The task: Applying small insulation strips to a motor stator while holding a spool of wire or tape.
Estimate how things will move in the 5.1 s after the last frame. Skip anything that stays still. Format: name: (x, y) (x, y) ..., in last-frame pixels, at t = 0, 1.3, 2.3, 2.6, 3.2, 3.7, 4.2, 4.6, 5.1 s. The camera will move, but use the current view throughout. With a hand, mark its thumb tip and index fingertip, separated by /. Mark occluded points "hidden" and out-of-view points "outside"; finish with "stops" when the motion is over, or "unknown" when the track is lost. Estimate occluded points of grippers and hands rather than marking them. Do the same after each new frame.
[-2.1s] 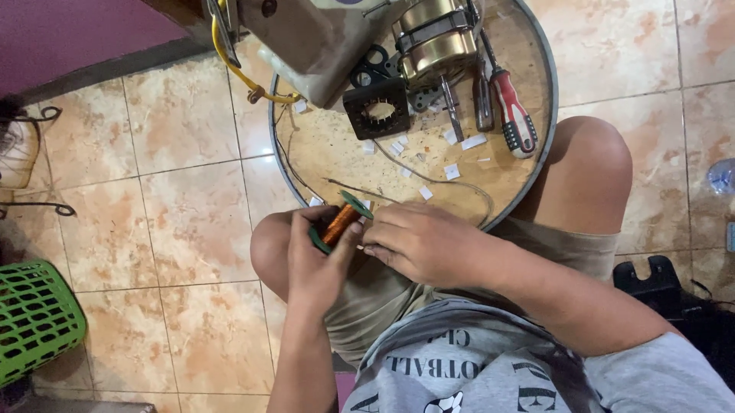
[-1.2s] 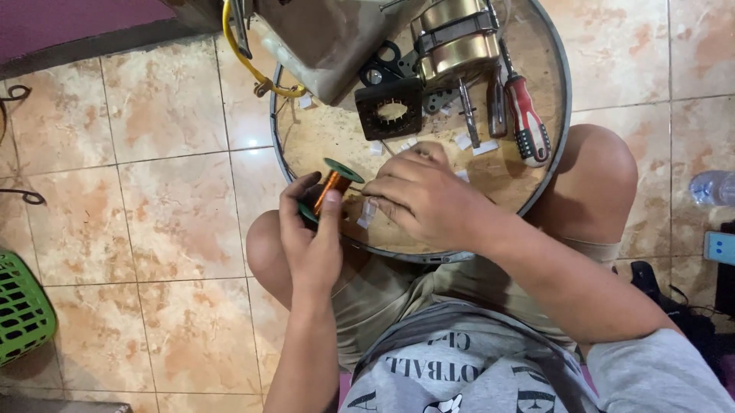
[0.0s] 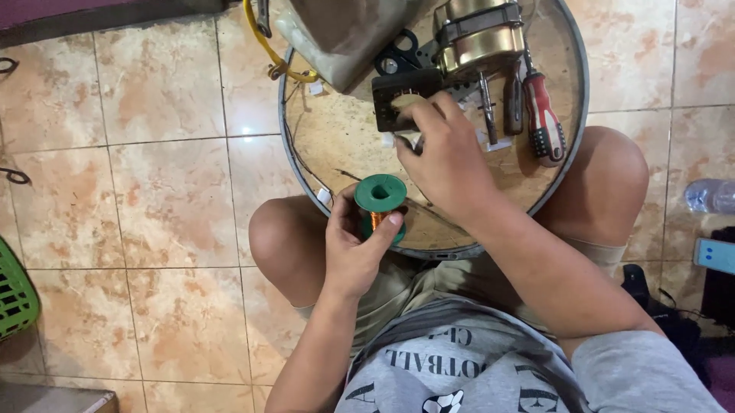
green spool of copper wire: (380, 209) (376, 204) (377, 200) (371, 206) (371, 240) (368, 234) (369, 231) (366, 229) (361, 230)
left hand: (400, 220)/(377, 194) (403, 212)/(369, 193) (402, 209)/(370, 196) (394, 214)/(360, 206) (394, 247)/(354, 250) (391, 246)/(350, 242) (392, 244)/(351, 241) (387, 239)/(346, 238) (386, 241)/(345, 240)
right hand: (400, 144)/(403, 122) (398, 111)/(398, 113) (399, 106)/(395, 108) (416, 132)/(415, 128) (402, 140)/(411, 125) (404, 118)/(415, 124) (409, 113)/(415, 116) (403, 113)/(408, 112) (404, 132)/(404, 132)

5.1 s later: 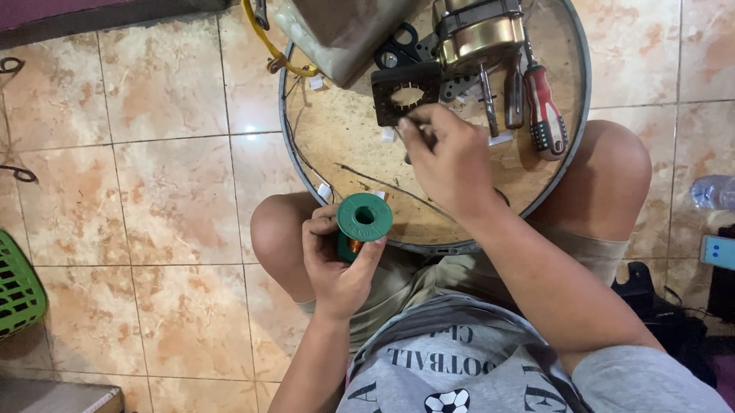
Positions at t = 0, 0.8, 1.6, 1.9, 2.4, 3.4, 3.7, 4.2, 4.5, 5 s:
green spool of copper wire: (362, 226) (365, 229) (355, 226) (351, 226) (353, 226) (360, 226) (360, 226) (363, 226) (362, 225) (339, 222)
left hand: (387, 237)/(346, 235) (387, 238)/(348, 234) (380, 237)/(337, 236) (374, 236)/(331, 235) (376, 237)/(333, 236) (381, 236)/(339, 233) (381, 236)/(341, 233) (384, 235)/(346, 231) (383, 237)/(343, 232) (361, 230)/(318, 230)
right hand: (405, 126)/(405, 127) (420, 125)/(409, 117) (427, 137)/(413, 110) (428, 151)/(407, 120) (423, 156)/(401, 123) (409, 134)/(399, 122) (403, 140)/(400, 123) (415, 127)/(407, 113) (408, 128)/(400, 103) (439, 164)/(428, 136)

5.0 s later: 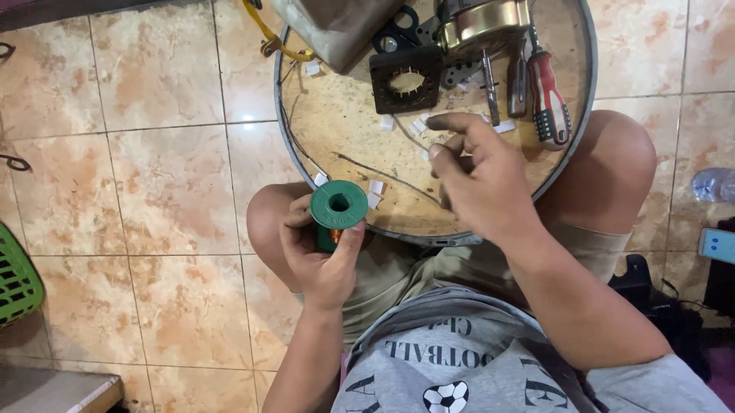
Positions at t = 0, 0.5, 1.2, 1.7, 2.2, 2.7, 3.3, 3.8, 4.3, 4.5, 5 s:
left hand: (361, 223)/(317, 222) (360, 229)/(318, 223) (366, 233)/(323, 225) (366, 228)/(319, 229) (364, 234)/(320, 227) (366, 234)/(321, 227) (366, 232)/(319, 232) (367, 230)/(320, 231) (368, 235)/(319, 238) (372, 235)/(325, 234) (365, 237)/(320, 231)
right hand: (442, 156)/(431, 126) (444, 85)/(451, 58) (408, 91)/(414, 96) (425, 137)/(434, 129) (393, 90)/(405, 93) (406, 105)/(406, 92) (413, 124)/(418, 128) (517, 90)/(504, 83) (388, 128)/(413, 125) (400, 112)/(415, 116) (401, 97)/(398, 91)

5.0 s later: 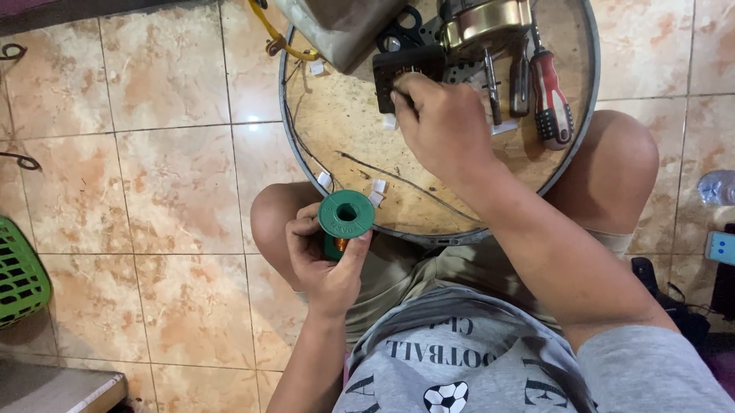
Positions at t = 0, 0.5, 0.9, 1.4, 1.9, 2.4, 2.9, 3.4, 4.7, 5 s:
right hand: (400, 97)/(397, 91) (433, 164)/(436, 159) (481, 70)/(487, 54) (411, 108)/(406, 85) (408, 92)/(411, 92) (401, 129)/(403, 127) (494, 75)/(500, 60) (409, 107)/(408, 90) (475, 82)/(487, 82) (408, 117)/(417, 105)

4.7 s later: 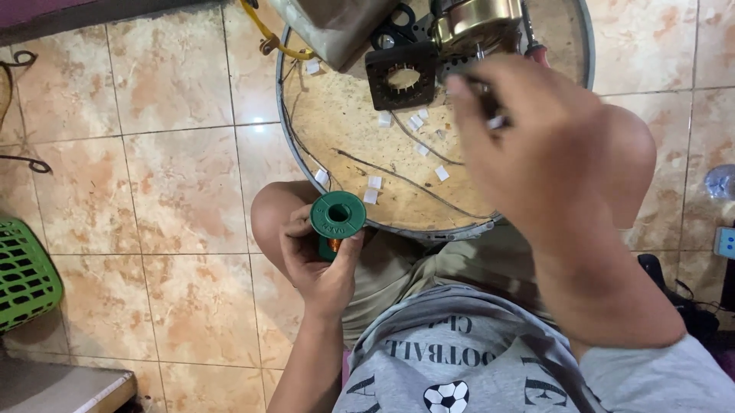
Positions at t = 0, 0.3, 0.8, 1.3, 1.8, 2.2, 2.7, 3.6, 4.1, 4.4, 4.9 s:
green spool of copper wire: (338, 223) (336, 224) (335, 224) (330, 220) (343, 230) (342, 209) (358, 204) (360, 190) (357, 182) (348, 165) (374, 183)
left hand: (357, 234)/(319, 225) (355, 236)/(314, 232) (355, 236)/(315, 231) (352, 231)/(307, 225) (367, 239)/(326, 229) (345, 209)/(332, 194) (355, 214)/(340, 195) (360, 206)/(346, 188) (362, 198)/(343, 180) (332, 168)/(323, 162) (395, 194)/(365, 175)
right hand: (469, 76)/(481, 76) (404, 113)/(413, 101) (399, 88)/(399, 87) (473, 181)/(478, 175) (375, 275)/(414, 137) (399, 251)/(399, 251) (404, 258)/(401, 248) (402, 238)/(400, 228) (404, 216)/(384, 195) (397, 186)/(388, 182) (392, 162)/(388, 152)

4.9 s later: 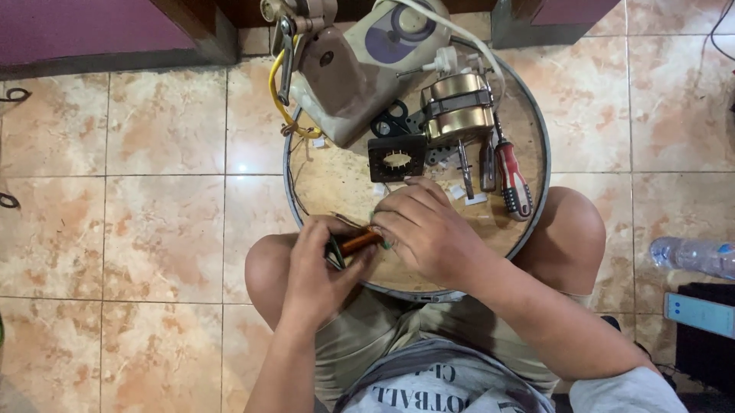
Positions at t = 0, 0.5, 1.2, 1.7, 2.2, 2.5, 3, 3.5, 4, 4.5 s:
green spool of copper wire: (358, 241) (347, 210) (373, 215) (366, 223) (363, 228) (365, 228) (361, 227) (370, 230) (372, 229) (356, 222)
black square motor stator: (396, 158) (396, 158) (396, 158) (396, 158) (396, 158) (379, 169) (379, 169) (372, 163) (377, 162) (385, 160)
left hand: (377, 252)/(351, 233) (364, 215)/(340, 192) (387, 232)/(359, 211) (376, 233)/(359, 213) (373, 246)/(355, 215) (376, 243)/(358, 215) (373, 239)/(354, 215) (379, 245)/(360, 215) (380, 246)/(361, 214) (369, 231)/(349, 210)
right hand: (377, 227)/(374, 217) (392, 215)/(383, 206) (399, 195)/(398, 199) (403, 173)/(399, 156) (405, 147)/(396, 134) (409, 167)/(396, 143) (394, 152)/(401, 152) (386, 161)/(360, 133) (402, 160)/(366, 133) (421, 154)/(425, 136)

